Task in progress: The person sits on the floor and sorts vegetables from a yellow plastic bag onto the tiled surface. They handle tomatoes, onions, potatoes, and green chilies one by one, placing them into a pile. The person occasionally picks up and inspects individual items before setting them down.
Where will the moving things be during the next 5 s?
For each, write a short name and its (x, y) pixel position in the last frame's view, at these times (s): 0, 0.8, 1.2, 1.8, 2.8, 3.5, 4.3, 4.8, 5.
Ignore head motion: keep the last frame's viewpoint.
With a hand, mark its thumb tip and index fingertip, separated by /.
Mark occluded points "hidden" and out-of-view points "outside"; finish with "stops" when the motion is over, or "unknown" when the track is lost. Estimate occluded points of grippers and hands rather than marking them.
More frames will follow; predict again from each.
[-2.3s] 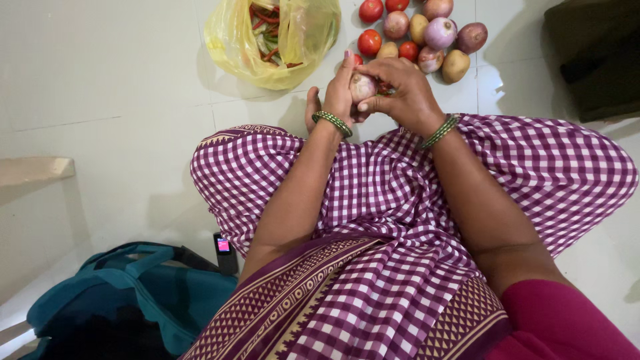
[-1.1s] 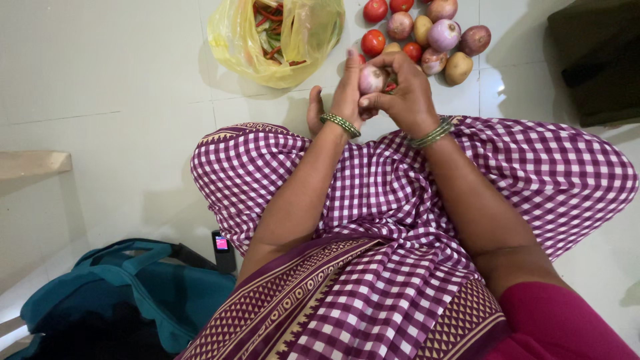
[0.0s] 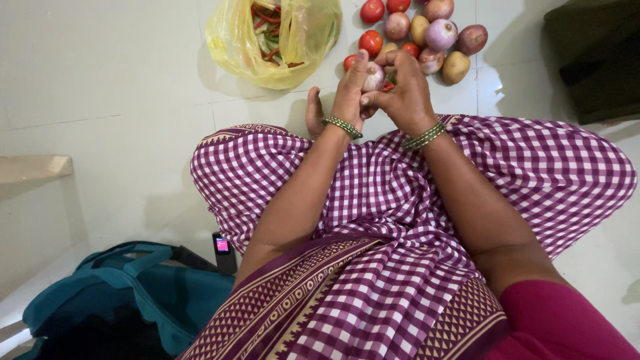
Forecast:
small pinkish-purple onion: (371, 77) (372, 83) (375, 82) (372, 81) (378, 95) (357, 78) (379, 79) (379, 74) (376, 66)
left hand: (353, 52)/(377, 70) (352, 53)/(375, 77) (357, 53)/(383, 70) (354, 52)/(376, 77) (356, 57)/(384, 72) (340, 59)/(363, 67) (370, 64)/(379, 64) (367, 56)/(382, 65) (363, 56)/(377, 60)
right hand: (361, 102)/(382, 63) (363, 106)/(365, 63) (360, 109)/(376, 62) (362, 104)/(373, 60) (386, 65)/(375, 64) (360, 82)/(363, 57) (386, 57)/(382, 55) (380, 88)/(379, 50) (375, 80)/(381, 47)

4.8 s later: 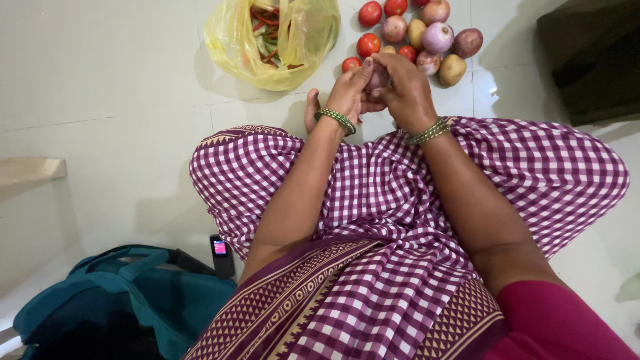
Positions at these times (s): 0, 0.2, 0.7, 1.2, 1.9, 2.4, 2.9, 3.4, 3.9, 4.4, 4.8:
small pinkish-purple onion: (376, 79) (373, 71) (370, 72) (375, 77) (382, 93) (379, 97) (378, 88) (382, 91) (382, 91) (380, 87) (385, 86)
left hand: (364, 62)/(378, 71) (361, 61)/(374, 65) (369, 70)/(376, 66) (361, 72)/(369, 68) (379, 94)/(385, 86) (376, 104)/(376, 79) (379, 100)/(378, 75) (376, 92)/(379, 76) (373, 88)/(377, 72) (377, 92)/(379, 68) (382, 99)/(386, 69)
right hand: (377, 92)/(377, 56) (372, 85)/(378, 52) (376, 89)/(374, 56) (372, 91)/(376, 66) (389, 117)/(390, 80) (384, 107)/(387, 84) (386, 98)/(380, 87) (386, 101)/(386, 87) (385, 106)/(383, 76) (393, 90)/(387, 87) (395, 87)/(386, 74)

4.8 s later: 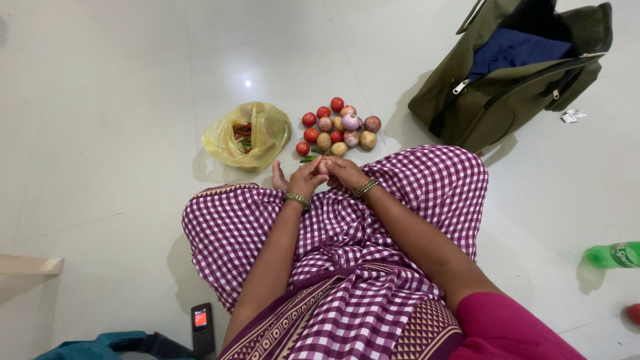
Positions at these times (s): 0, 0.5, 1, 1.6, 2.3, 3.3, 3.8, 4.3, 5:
small pinkish-purple onion: (323, 167) (320, 167) (320, 171) (319, 168) (320, 172) (320, 166) (318, 165) (309, 168) (316, 165)
left hand: (324, 175)/(320, 156) (318, 168)/(315, 160) (317, 167)/(320, 162) (312, 166)/(316, 162) (319, 173)/(320, 167) (323, 177)/(316, 159) (320, 173)/(314, 156) (302, 171)/(307, 163) (306, 160)/(312, 157)
right hand: (328, 164)/(323, 161) (325, 170)/(322, 158) (322, 172)/(316, 159) (324, 179)/(320, 156) (326, 178)/(320, 159) (323, 165)/(322, 157) (320, 165)/(319, 157) (314, 172)/(312, 155) (316, 157)/(310, 152)

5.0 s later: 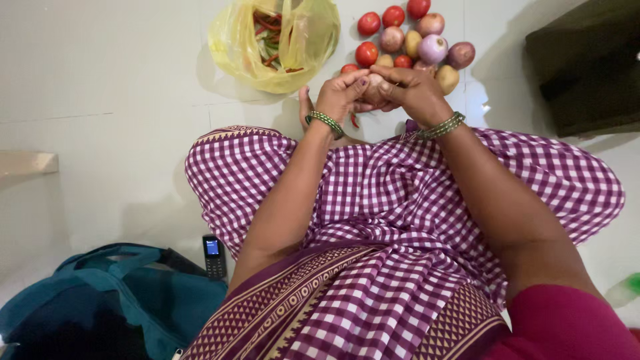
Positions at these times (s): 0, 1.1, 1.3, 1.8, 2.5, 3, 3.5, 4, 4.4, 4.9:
small pinkish-purple onion: (374, 89) (367, 94) (368, 93) (366, 100) (371, 91) (370, 91) (373, 95) (411, 74) (411, 106) (412, 96)
left hand: (362, 76)/(370, 68) (353, 84)/(363, 79) (364, 92)/(367, 76) (351, 83)/(360, 87) (358, 84)/(365, 76) (364, 92)/(364, 75) (367, 91)/(371, 80) (347, 81)/(353, 74) (363, 92)/(368, 89) (370, 97)/(372, 92)
right hand: (380, 84)/(372, 68) (367, 102)/(369, 76) (373, 95)/(373, 79) (372, 105)/(367, 76) (372, 102)/(381, 82) (370, 105)/(375, 77) (366, 108)/(378, 82) (404, 82)/(411, 63) (409, 104)/(421, 93) (407, 107)/(429, 65)

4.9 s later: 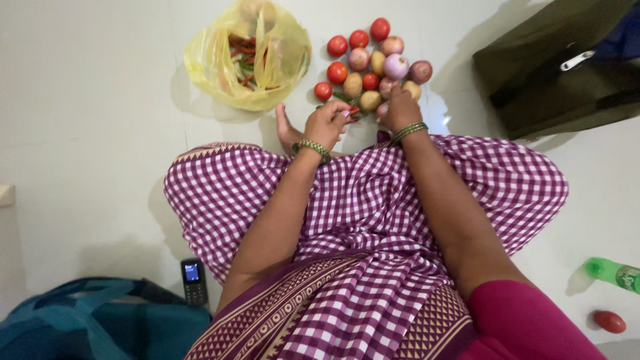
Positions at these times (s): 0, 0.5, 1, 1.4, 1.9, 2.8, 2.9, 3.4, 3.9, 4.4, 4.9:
small pinkish-purple onion: (384, 111) (384, 108) hidden hidden hidden hidden hidden (391, 99) stops
oval yellow-brown potato: hidden hidden hidden hidden hidden (337, 100) (341, 102) (334, 114) (338, 114) (342, 114) (345, 114)
left hand: (347, 113)/(349, 109) (255, 62)/(251, 60) (259, 77)/(257, 70) (262, 92)/(253, 78) (256, 88)/(249, 83) (323, 90)/(332, 85) (329, 91)/(335, 87) (328, 87)/(331, 101) (352, 98)/(350, 93) (358, 106)/(350, 102) (339, 97)/(346, 116)
right hand: (380, 121)/(397, 83) (381, 115)/(393, 86) (377, 84)/(384, 76) (366, 93)/(373, 82) (364, 101)/(368, 91) (366, 86)/(357, 91) (356, 91)/(348, 98) (333, 127)/(333, 97) (352, 123)/(354, 111) (346, 133)/(350, 117) (355, 110)/(351, 96)

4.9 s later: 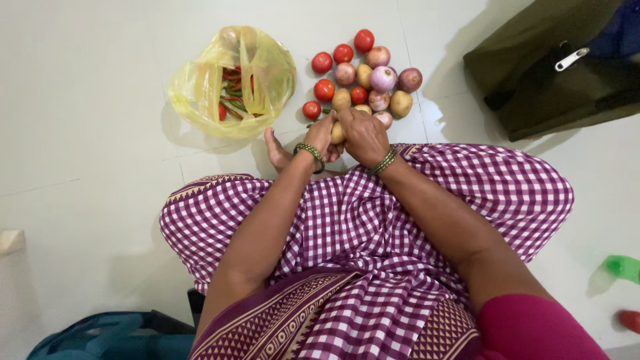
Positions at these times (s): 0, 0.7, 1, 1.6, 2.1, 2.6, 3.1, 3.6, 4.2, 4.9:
left hand: (331, 114)/(341, 132) (332, 106)/(333, 117) (331, 114)/(328, 118) (321, 123)/(331, 130) (329, 120)/(325, 115) (341, 126)/(333, 122) (321, 117)/(327, 128) (320, 115)/(326, 124) (336, 120)/(331, 122) (342, 126)/(335, 121)
right hand: (347, 129)/(342, 116) (342, 132)/(340, 120) (334, 138)/(334, 127) (334, 130)/(332, 124) (330, 140)/(334, 129) (339, 163)/(338, 152) (334, 137)/(334, 128) (334, 143)/(336, 132) (336, 156)/(335, 138) (340, 156)/(339, 145)

